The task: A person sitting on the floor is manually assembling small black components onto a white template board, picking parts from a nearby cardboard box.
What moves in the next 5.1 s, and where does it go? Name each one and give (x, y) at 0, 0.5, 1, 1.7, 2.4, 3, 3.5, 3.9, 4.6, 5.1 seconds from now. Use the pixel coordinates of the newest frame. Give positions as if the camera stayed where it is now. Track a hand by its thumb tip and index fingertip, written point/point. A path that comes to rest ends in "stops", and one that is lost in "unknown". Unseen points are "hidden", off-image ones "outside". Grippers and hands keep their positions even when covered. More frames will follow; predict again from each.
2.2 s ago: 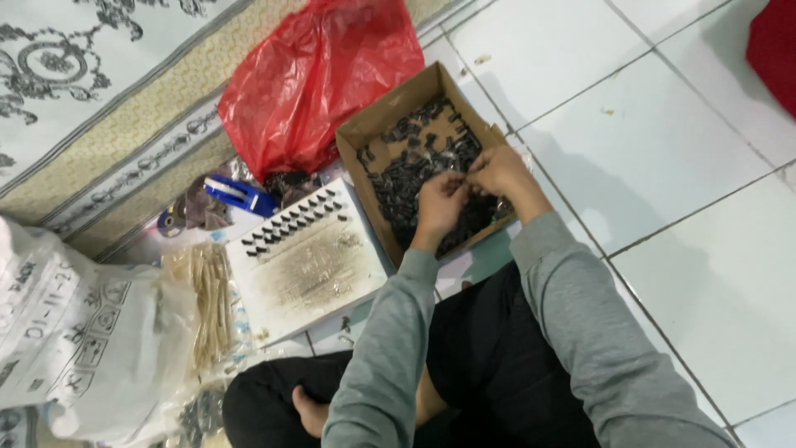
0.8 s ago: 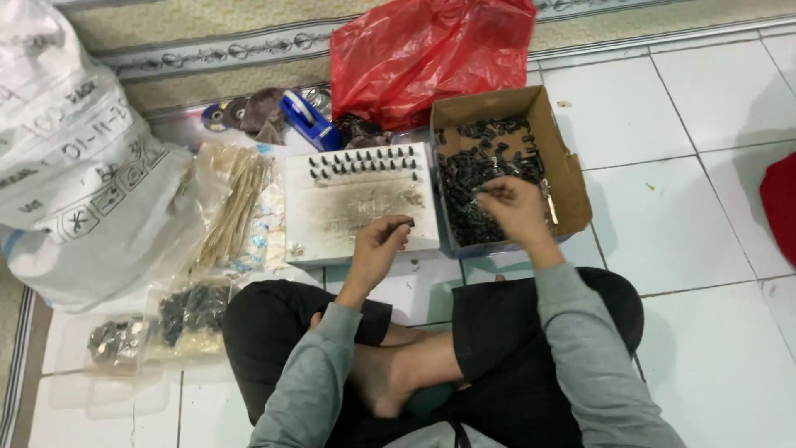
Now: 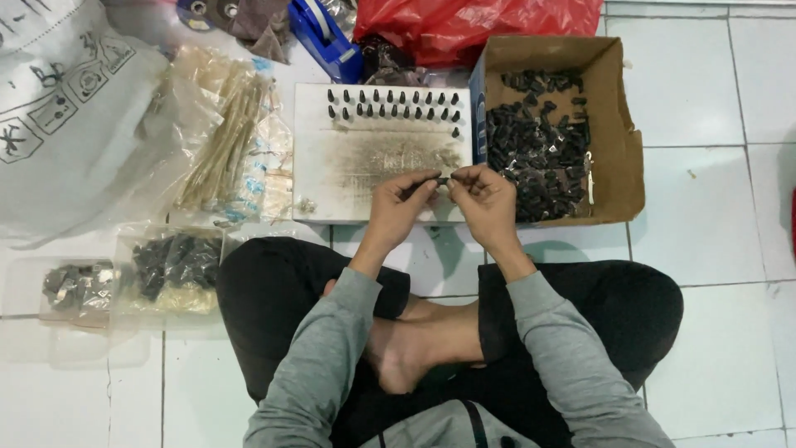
small black plastic component: (442, 180) (441, 188) (435, 182) (437, 183) (429, 179) (426, 132) stops
left hand: (435, 185)/(437, 174) (439, 190)/(441, 179) (428, 185)/(432, 177) (440, 192)/(441, 179) (444, 187)/(442, 176) (443, 141)/(440, 128) (441, 141)/(437, 129) (441, 162)/(434, 147) (504, 181)/(505, 178) (505, 183)/(503, 183)
right hand: (449, 184)/(453, 177) (449, 188)/(450, 182) (447, 192)/(445, 181) (448, 189)/(447, 178) (452, 189)/(447, 175) (443, 189)/(451, 158) (448, 189)/(453, 161) (456, 187)/(459, 159) (587, 182)/(593, 175) (558, 181)/(559, 172)

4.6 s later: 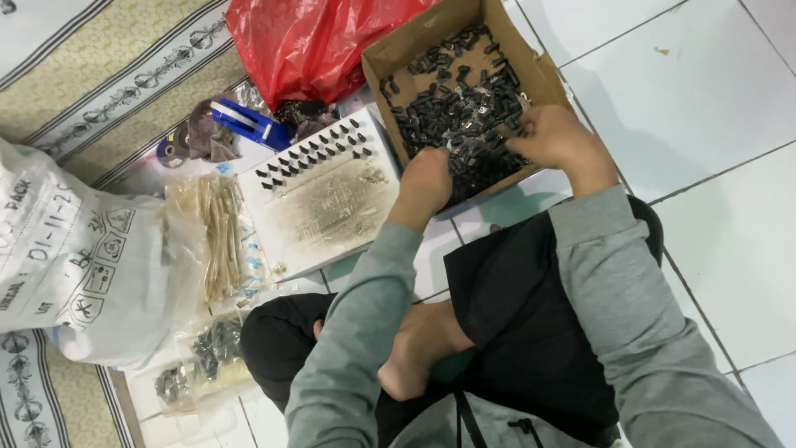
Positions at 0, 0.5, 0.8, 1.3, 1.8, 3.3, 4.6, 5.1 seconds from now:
small black plastic component: hidden hidden hidden (476, 136) (482, 133) (360, 219) (332, 209) (336, 175)
left hand: (441, 170)/(443, 166) (454, 167)/(454, 166) (473, 155)/(470, 150) (472, 143)/(473, 133) (482, 140)/(479, 134) (336, 242)/(337, 230) (322, 221)/(318, 211) (327, 187)/(323, 179)
right hand: (510, 141)/(524, 125) (493, 147)/(500, 133) (490, 140)/(499, 130) (487, 139)/(490, 136) (492, 131)/(496, 129) (352, 231)/(352, 221) (359, 227)/(356, 216) (364, 221)/(353, 186)

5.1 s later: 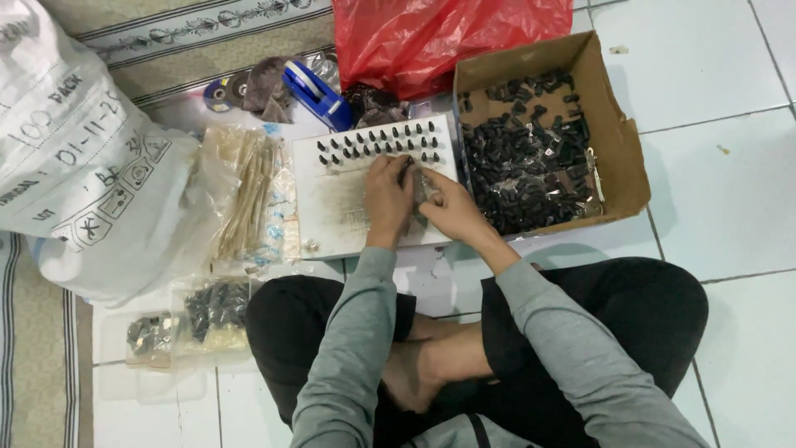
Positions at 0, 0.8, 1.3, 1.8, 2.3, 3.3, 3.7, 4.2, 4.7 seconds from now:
left hand: (411, 167)/(408, 159) (412, 167)/(408, 156) (411, 163)/(408, 154) (413, 164)/(407, 154) (416, 179)/(412, 169) (557, 190)/(558, 192) (554, 197)/(559, 195) (580, 191)/(578, 176) (570, 190)/(571, 183)
right hand: (429, 210)/(426, 175) (426, 213)/(424, 182) (425, 213)/(423, 182) (425, 214)/(422, 183) (429, 209)/(424, 176) (591, 187)/(588, 184) (588, 184)/(586, 179) (582, 183)/(579, 180) (575, 183)/(576, 176)

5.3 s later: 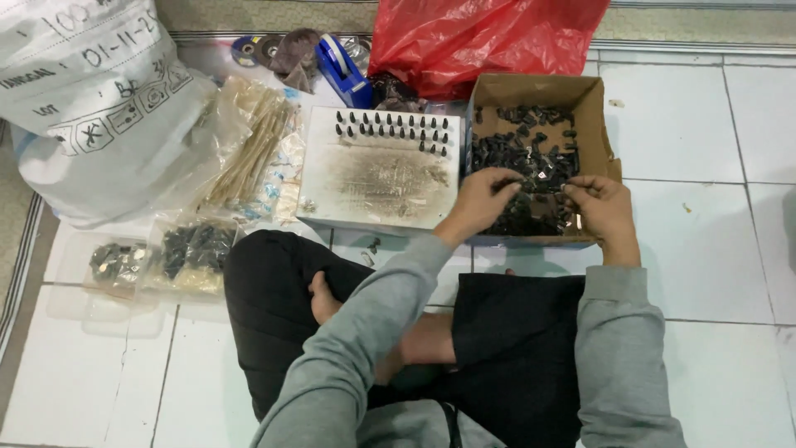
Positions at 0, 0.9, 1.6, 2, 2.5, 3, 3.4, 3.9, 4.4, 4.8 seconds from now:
small black plastic component: (519, 182) (423, 198) (419, 204) (422, 200) (408, 182) (406, 156) (403, 154) (405, 159) (397, 152) (397, 152)
left hand: (515, 185)/(518, 176) (407, 196)/(409, 189) (411, 203)/(413, 194) (409, 196)/(412, 189) (406, 180)/(407, 170) (409, 156)/(408, 147) (409, 154)/(406, 146) (410, 158)/(402, 149) (429, 176)/(428, 164) (521, 206)/(522, 199)
right hand: (567, 189)/(571, 184) (418, 192)/(418, 186) (418, 198)/(414, 195) (416, 199)/(417, 190) (417, 195)/(418, 181) (425, 192)/(423, 184) (426, 190)/(423, 181) (426, 192)/(423, 182) (437, 194)/(435, 181) (587, 185)/(590, 179)

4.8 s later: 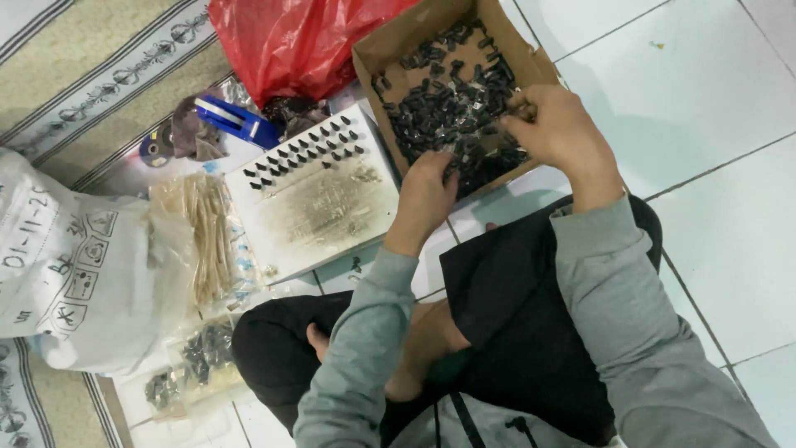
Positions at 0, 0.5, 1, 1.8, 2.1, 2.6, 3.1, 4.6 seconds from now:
small black plastic component: hidden hidden hidden (479, 119) (476, 125) (417, 160) (338, 205) (345, 210)
left hand: (457, 173)/(455, 164) (486, 157)/(487, 149) (471, 152)/(470, 159) (479, 133)/(478, 121) (475, 137)/(474, 130) (414, 171)/(414, 162) (327, 220)/(326, 209) (331, 218)/(333, 208)
right hand: (512, 122)/(515, 109) (495, 126)/(504, 112) (491, 126)/(501, 114) (490, 119)/(491, 116) (491, 119)/(492, 116) (451, 132)/(452, 123) (340, 207)/(338, 199) (344, 217)/(341, 210)

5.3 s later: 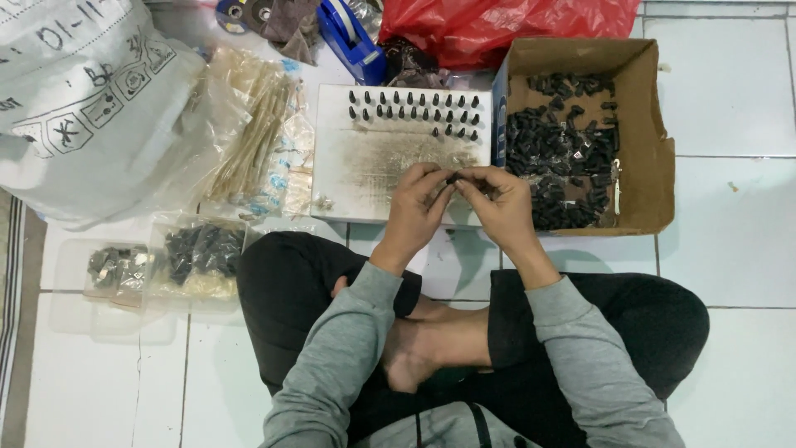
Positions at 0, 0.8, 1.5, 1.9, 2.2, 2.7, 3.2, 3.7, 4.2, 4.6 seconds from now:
small black plastic component: (451, 179) (422, 131) (424, 133) stops
small black plastic component: hidden hidden hidden hidden hidden hidden hidden hidden (581, 170) (565, 168)
left hand: (451, 184)/(453, 171) (424, 137)/(422, 127) (427, 140)/(421, 128) (428, 139)/(423, 131) (430, 141)/(423, 132) (430, 144)/(420, 131) (532, 187)/(538, 173) (542, 171)/(541, 171) (576, 179)/(578, 176) (570, 179)/(569, 167)
right hand: (460, 186)/(460, 174) (454, 194)/(448, 185) (454, 195)/(448, 185) (457, 191)/(450, 183) (457, 190)/(452, 182) (460, 190)/(455, 182) (539, 193)/(535, 182) (580, 176)/(580, 170) (583, 171)/(578, 167) (571, 171)/(572, 171)

